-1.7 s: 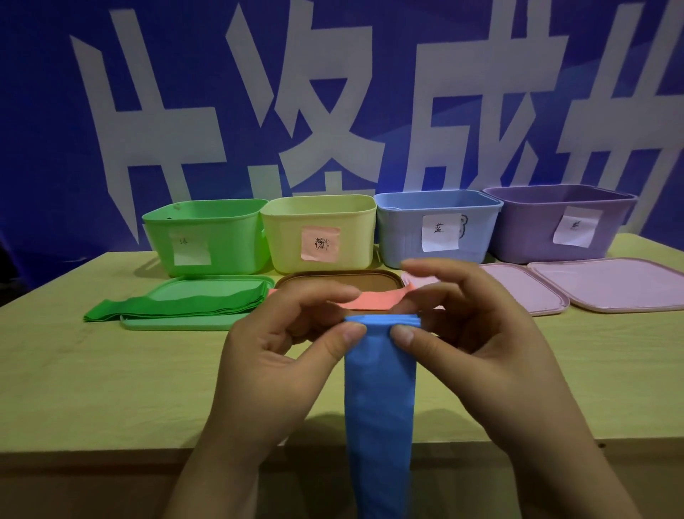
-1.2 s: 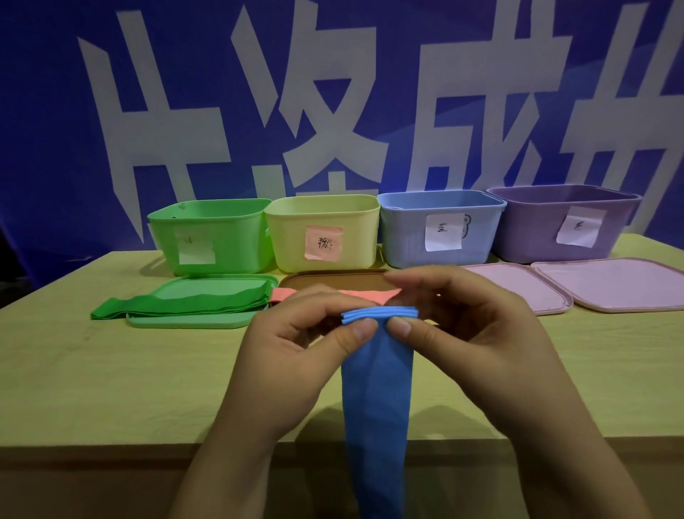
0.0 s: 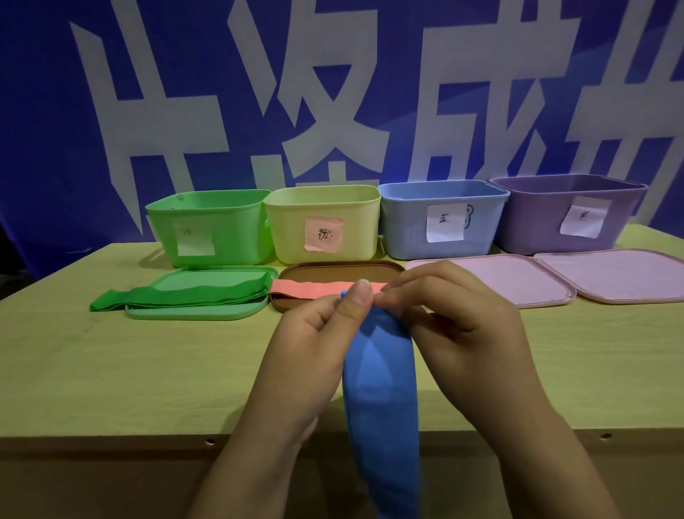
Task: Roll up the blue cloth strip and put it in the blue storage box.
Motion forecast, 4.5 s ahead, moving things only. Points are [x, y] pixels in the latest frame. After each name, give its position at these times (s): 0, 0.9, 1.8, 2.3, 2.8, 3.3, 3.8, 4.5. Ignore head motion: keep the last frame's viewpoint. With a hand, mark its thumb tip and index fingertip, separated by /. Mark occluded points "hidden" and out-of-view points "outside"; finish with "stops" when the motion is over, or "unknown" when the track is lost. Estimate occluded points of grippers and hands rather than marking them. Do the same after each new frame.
blue cloth strip: [382, 398] [370, 401] [373, 390] [374, 392] [364, 388] [387, 387] [372, 380] [384, 376]
left hand: [383, 281]/[390, 310] [384, 318]/[400, 308] [383, 319]/[407, 305] [391, 299]/[405, 300] [383, 316]/[399, 291] [376, 320]/[376, 280] [398, 309]/[407, 269] [402, 326]/[420, 307]
right hand: [403, 305]/[376, 299] [382, 315]/[368, 301] [394, 300]/[382, 295] [386, 313]/[374, 310] [397, 293]/[359, 292] [399, 296]/[377, 277] [403, 290]/[387, 267] [426, 284]/[412, 264]

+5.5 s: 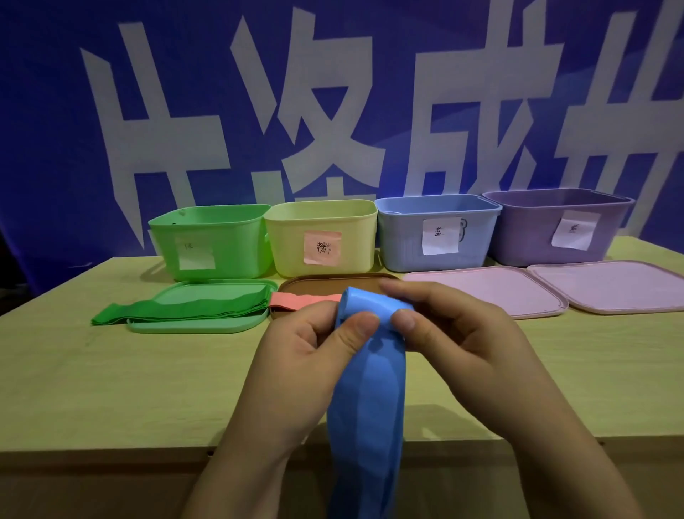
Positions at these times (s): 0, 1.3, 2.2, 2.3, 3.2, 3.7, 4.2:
blue cloth strip: [368, 390] [396, 372] [387, 384] [388, 388] [392, 374] [382, 386] [387, 401]
left hand: [377, 321]/[393, 304] [399, 321]/[419, 294] [411, 288]/[415, 310] [409, 305]/[423, 304] [405, 330]/[424, 317] [392, 322]/[414, 317] [408, 372]/[402, 342]
right hand: [390, 317]/[376, 286] [427, 285]/[408, 254] [396, 317]/[387, 298] [399, 316]/[392, 295] [417, 296]/[406, 256] [395, 319]/[390, 295] [415, 343]/[387, 323]

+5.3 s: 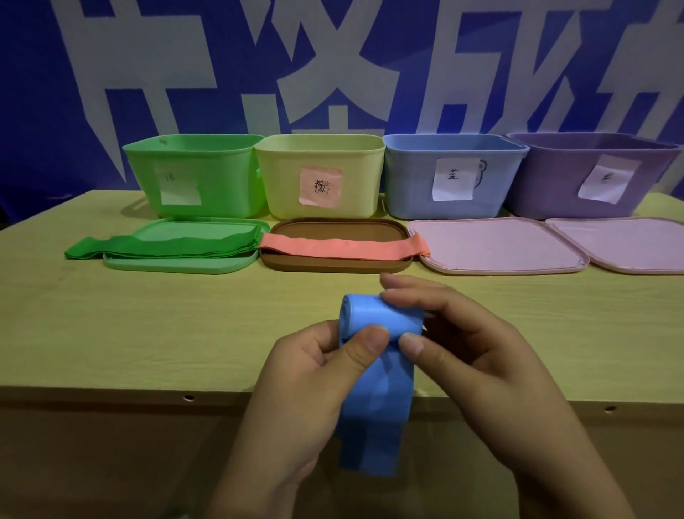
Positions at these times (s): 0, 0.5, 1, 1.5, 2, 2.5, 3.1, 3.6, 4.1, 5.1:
blue cloth strip: [379, 370] [373, 359] [376, 344] [367, 378] [361, 379] [368, 361] [382, 360] [372, 360] [393, 333] [405, 324]
left hand: [415, 345]/[405, 314] [407, 385]/[381, 313] [406, 348]/[407, 301] [402, 369]/[390, 319] [383, 354]/[384, 315] [393, 403]/[360, 278] [401, 355]/[397, 331] [387, 357]/[387, 325] [382, 352]/[356, 306] [368, 362]/[386, 352]
right hand: [405, 342]/[382, 300] [403, 336]/[389, 295] [386, 340]/[390, 295] [379, 344]/[385, 308] [400, 331]/[376, 295] [395, 359]/[389, 307] [402, 351]/[406, 306] [399, 356]/[383, 305] [444, 325]/[413, 288] [433, 338]/[447, 304]

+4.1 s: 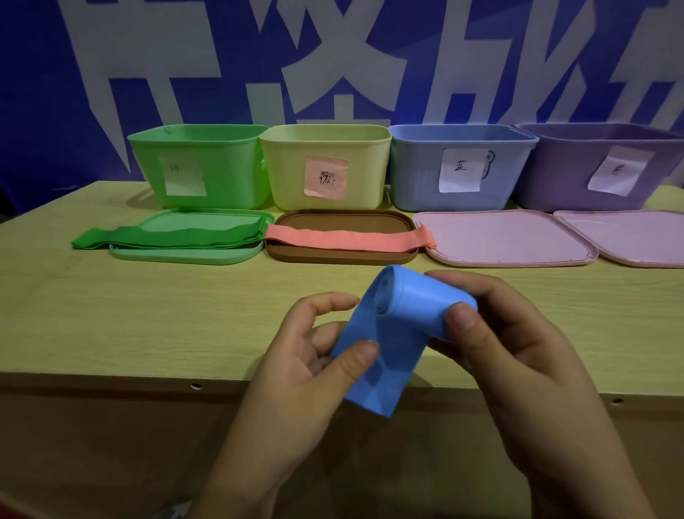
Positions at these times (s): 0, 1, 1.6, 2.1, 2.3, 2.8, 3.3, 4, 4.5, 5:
blue cloth strip: [401, 323] [414, 315] [411, 304] [417, 312] [418, 312] [411, 316] [387, 326] [391, 320] [390, 323] [388, 329]
left hand: [389, 342]/[363, 297] [376, 352]/[394, 342] [369, 330]/[379, 332] [375, 342]/[395, 331] [372, 342]/[346, 314] [397, 331]/[409, 309] [401, 331]/[391, 317] [382, 342]/[393, 310] [404, 366]/[403, 319] [408, 349]/[397, 307]
right hand: [454, 314]/[421, 278] [442, 329]/[456, 295] [493, 287]/[447, 279] [441, 310]/[454, 283] [440, 324]/[455, 292] [412, 336]/[439, 309] [408, 340]/[404, 304] [412, 327]/[402, 294] [399, 338]/[402, 295] [454, 335]/[405, 271]

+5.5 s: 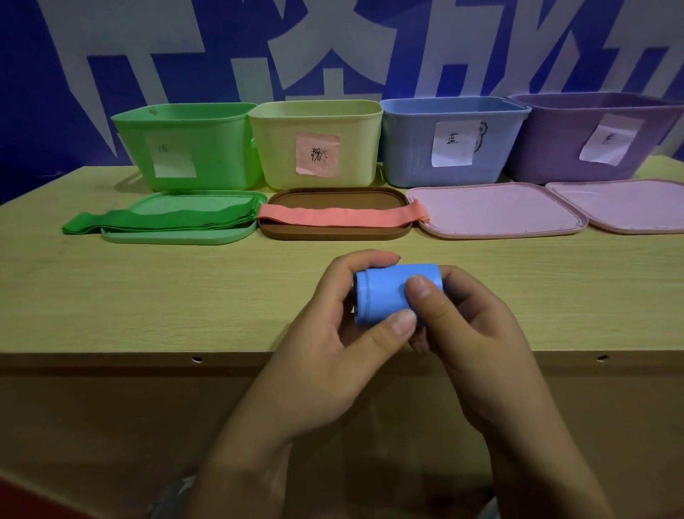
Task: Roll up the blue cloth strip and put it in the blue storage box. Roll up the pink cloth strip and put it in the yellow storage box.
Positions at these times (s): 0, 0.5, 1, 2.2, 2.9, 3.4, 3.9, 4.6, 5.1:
blue cloth strip: [393, 293] [386, 304] [400, 296] [396, 140] outside [440, 133] [434, 159] hidden hidden
left hand: [420, 315]/[409, 261] [370, 267]/[378, 282] [405, 268]/[388, 294] [385, 115]/[397, 139] [384, 18]/[400, 75] [399, 34]/[406, 67] [402, 53]/[411, 82] [395, 174]/[396, 175] [394, 221]/[400, 211]
right hand: [404, 290]/[389, 285] [385, 323]/[381, 281] [441, 258]/[409, 272] [413, 151]/[392, 97] [461, 6]/outside [444, 133]/[437, 124] [437, 159]/[430, 151] [422, 67]/[416, 59] [420, 150]/[417, 139]

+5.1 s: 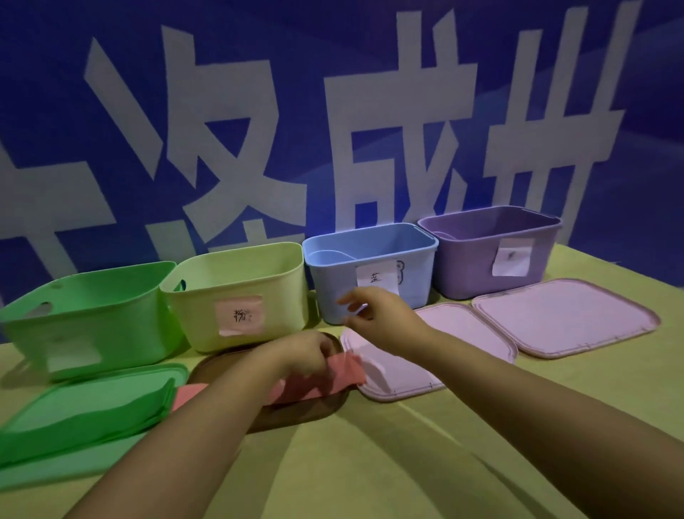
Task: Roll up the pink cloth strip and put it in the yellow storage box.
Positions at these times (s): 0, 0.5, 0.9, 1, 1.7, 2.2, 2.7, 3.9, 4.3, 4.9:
pink cloth strip: [280, 388] [203, 355] [267, 451] [255, 500] outside outside outside outside outside outside
left hand: [330, 385]/[333, 372] [243, 283]/[249, 283] [196, 278]/[209, 244] [211, 325]/[215, 280] outside outside outside outside outside outside
right hand: [340, 315]/[336, 299] [275, 316]/[292, 236] [189, 220]/[155, 149] [172, 270]/[162, 159] outside outside outside outside outside outside

